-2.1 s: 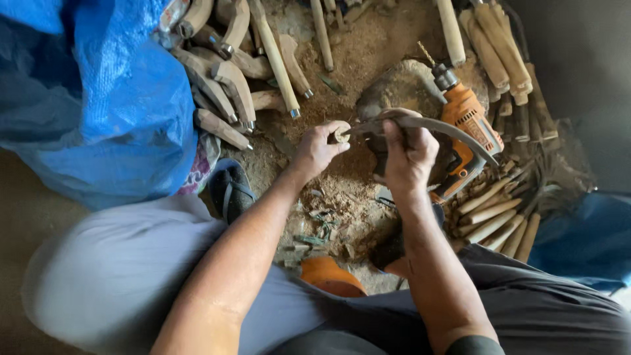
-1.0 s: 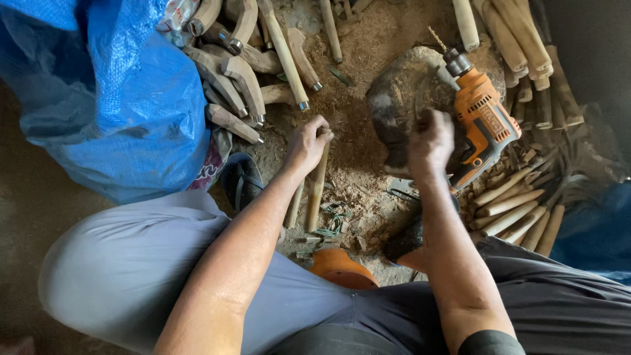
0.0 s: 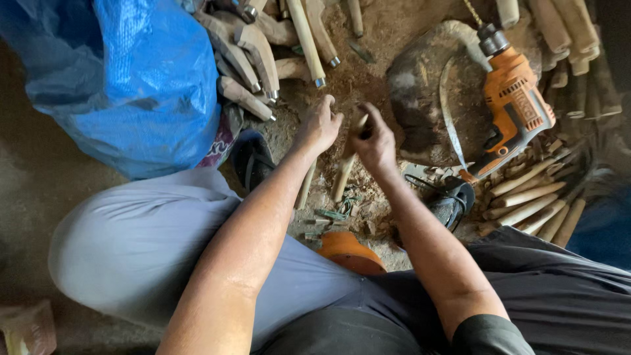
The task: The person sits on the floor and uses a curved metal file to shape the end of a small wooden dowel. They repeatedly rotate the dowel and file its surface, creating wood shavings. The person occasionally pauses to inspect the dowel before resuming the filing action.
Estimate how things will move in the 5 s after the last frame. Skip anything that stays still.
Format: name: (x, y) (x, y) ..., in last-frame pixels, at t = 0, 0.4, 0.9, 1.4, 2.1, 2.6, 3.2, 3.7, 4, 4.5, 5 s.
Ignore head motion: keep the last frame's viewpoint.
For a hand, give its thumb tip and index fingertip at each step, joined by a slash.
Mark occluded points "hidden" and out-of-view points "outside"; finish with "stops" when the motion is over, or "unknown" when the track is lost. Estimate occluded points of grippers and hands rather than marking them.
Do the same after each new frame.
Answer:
straight wooden handle: (349, 161) (354, 154) (375, 151) (394, 148) (332, 197) (318, 203) (310, 205) (323, 193) stops
straight wooden handle: (308, 181) (308, 181) (328, 160) (363, 156) (326, 181) (306, 194) (297, 205) (310, 183) stops
left hand: (342, 114)/(331, 98) (321, 128)/(315, 111) (329, 163)/(326, 152) (355, 155)/(360, 134) (329, 174)/(328, 162) (317, 181)/(312, 175) (312, 181)/(307, 175) (322, 111)/(322, 110) (343, 50)/(338, 48) outside outside
right hand: (354, 133)/(362, 104) (361, 133)/(372, 101) (385, 131)/(399, 96) (409, 126)/(427, 90) (339, 167)/(345, 141) (321, 178)/(326, 145) (317, 175)/(319, 147) (408, 63)/(411, 55) (406, 59)/(415, 45) (412, 56)/(417, 48) (406, 73)/(410, 63)

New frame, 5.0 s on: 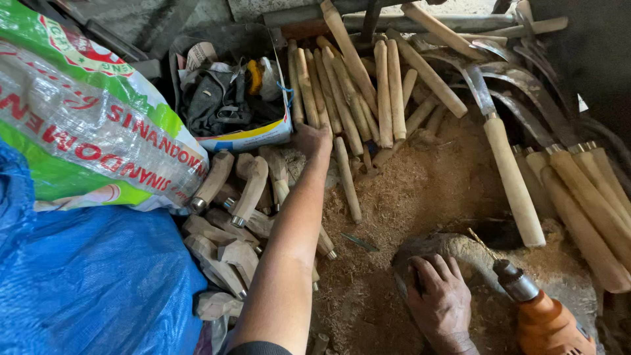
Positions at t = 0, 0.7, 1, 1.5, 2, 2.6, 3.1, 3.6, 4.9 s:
pale wooden handle with drilled end: (317, 94) (320, 99) (332, 128) (357, 266) outside outside outside outside outside
left hand: (326, 125)/(300, 123) (329, 128)/(315, 124) (354, 176)/(344, 162) (379, 282)/(368, 267) outside/(374, 329) (357, 333)/(352, 310) (364, 325)/(353, 300) (360, 318)/(352, 292) (375, 319)/(366, 293)
right hand: (411, 269)/(415, 257) (415, 267)/(418, 258) (412, 275)/(416, 266) (403, 273)/(404, 265) outside/(387, 331) (380, 314)/(380, 296) (387, 294)/(384, 283) (368, 287)/(375, 263) (402, 303)/(402, 290)

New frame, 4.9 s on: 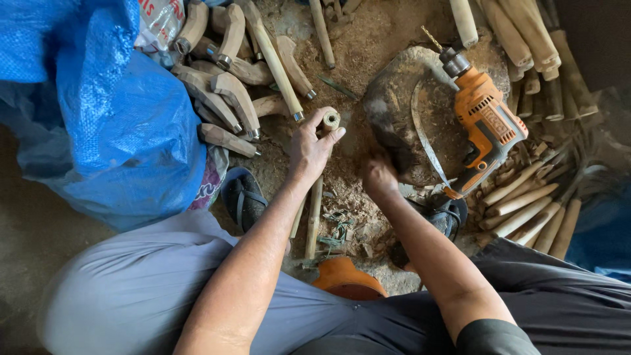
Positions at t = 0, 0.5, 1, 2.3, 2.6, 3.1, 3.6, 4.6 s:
pale wooden handle with drilled end: (329, 124) (341, 128) (348, 134) (348, 136) (340, 132) (341, 134) (346, 135) (353, 137)
left hand: (344, 133)/(337, 114) (354, 139)/(349, 118) (353, 146)/(354, 128) (358, 146)/(362, 129) (348, 131)/(350, 115) (340, 122)/(348, 123) (348, 123)/(354, 129) (352, 129)/(360, 125)
right hand: (369, 170)/(369, 162) (351, 167)/(350, 167) (368, 137)/(370, 123) (358, 136)/(358, 131) (373, 136)/(370, 131) (353, 166)/(350, 165) (352, 184)/(348, 179) (362, 132)/(362, 128)

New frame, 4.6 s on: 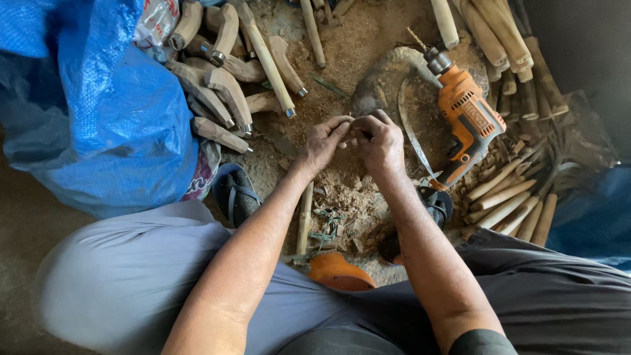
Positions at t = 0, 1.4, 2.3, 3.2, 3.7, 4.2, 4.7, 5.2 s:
curved metal sickle blade: (404, 119) (493, 105) (417, 124) (411, 103) (404, 114) stops
pale wooden handle with drilled end: (348, 132) (343, 127) (347, 134) (335, 122) (336, 122) (338, 123) (339, 124) (345, 126)
left hand: (347, 124)/(355, 121) (355, 137)/(355, 120) (358, 140)/(357, 125) (347, 130)/(349, 114) stops
right hand: (357, 127)/(357, 123) (398, 105)/(410, 95) (359, 116)/(361, 113) (414, 129)/(422, 111) (360, 172)/(356, 163) (343, 193)/(325, 179) (356, 137)/(359, 127) (359, 123)/(354, 103)

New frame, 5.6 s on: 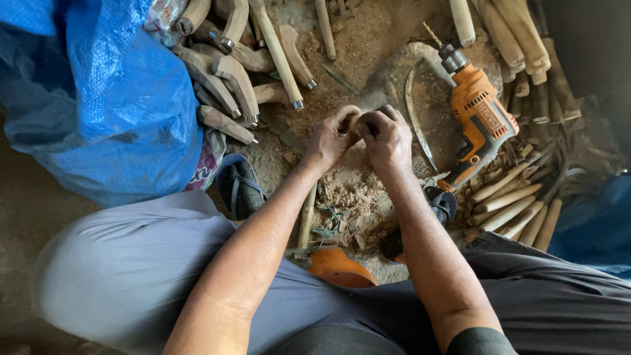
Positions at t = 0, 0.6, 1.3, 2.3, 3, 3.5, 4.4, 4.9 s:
left hand: (363, 130)/(358, 112) (355, 135)/(362, 117) (366, 136)/(366, 113) (353, 115)/(358, 111) (352, 117)/(357, 113) (350, 115)/(355, 111) (349, 113)/(356, 109) (355, 119)/(361, 114)
right hand: (363, 123)/(365, 121) (366, 125)/(369, 113) (363, 129)/(369, 114) (336, 168)/(329, 162) (369, 135)/(368, 136) (359, 153)/(357, 148) (366, 117)/(364, 109) (364, 114)/(363, 112)

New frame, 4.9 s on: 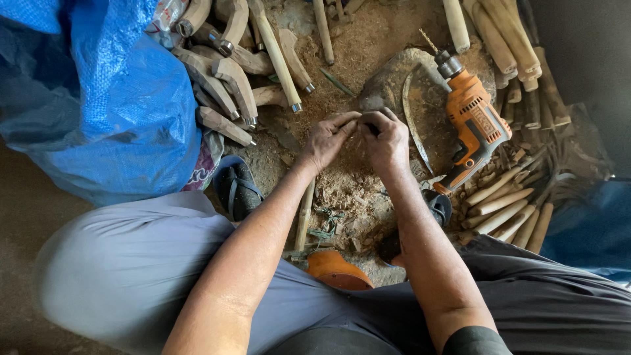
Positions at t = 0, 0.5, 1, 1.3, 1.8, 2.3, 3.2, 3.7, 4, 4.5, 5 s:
left hand: (354, 125)/(359, 120) (351, 121)/(353, 117) (353, 125)/(353, 122) (354, 124)/(356, 118) (362, 131)/(362, 116) (359, 127)/(360, 117) (358, 132)/(361, 126) (356, 130)/(358, 125) (358, 131)/(360, 126) (351, 128)/(356, 127) (357, 137)/(359, 122)
right hand: (362, 120)/(361, 117) (358, 152)/(362, 148) (337, 150)/(330, 146) (356, 140)/(360, 133) (367, 135)/(360, 118) (366, 124)/(364, 120) (365, 130)/(367, 121) (364, 138)/(364, 131) (365, 132)/(372, 122) (406, 144)/(422, 137) (408, 143)/(431, 130)

